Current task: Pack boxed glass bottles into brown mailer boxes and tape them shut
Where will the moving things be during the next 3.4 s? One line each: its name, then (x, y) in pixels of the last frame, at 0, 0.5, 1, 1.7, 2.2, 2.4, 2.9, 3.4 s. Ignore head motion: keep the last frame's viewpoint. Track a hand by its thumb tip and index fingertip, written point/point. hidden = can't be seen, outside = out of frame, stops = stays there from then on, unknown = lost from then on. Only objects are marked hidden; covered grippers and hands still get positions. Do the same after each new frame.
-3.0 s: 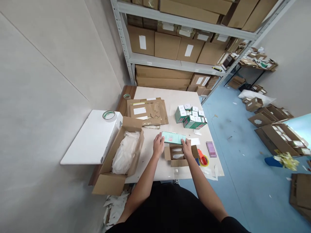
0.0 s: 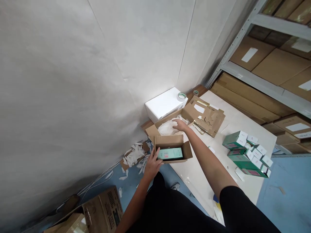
mint green product box: (170, 153) (170, 153) (171, 155) (180, 157) (204, 161) (208, 162) stops
small brown mailer box: (170, 149) (168, 150) (171, 151) (182, 153) (206, 160) (210, 162) (207, 163) (207, 163)
white foam padding piece: hidden hidden (173, 124) (184, 123) (223, 154) (227, 161) (213, 157) (211, 162)
left hand: (162, 162)/(162, 164) (162, 162)/(162, 164) (162, 163)/(162, 165) (173, 165)/(172, 167) (192, 163)/(190, 163) (196, 161)/(195, 163) (195, 157)/(199, 152) (206, 158)/(210, 156)
right hand: (174, 126)/(172, 120) (166, 129)/(164, 126) (171, 124)/(170, 123) (196, 126)/(193, 124) (230, 160)/(228, 160) (233, 170)/(231, 169) (221, 173)/(219, 171) (217, 167)/(215, 165)

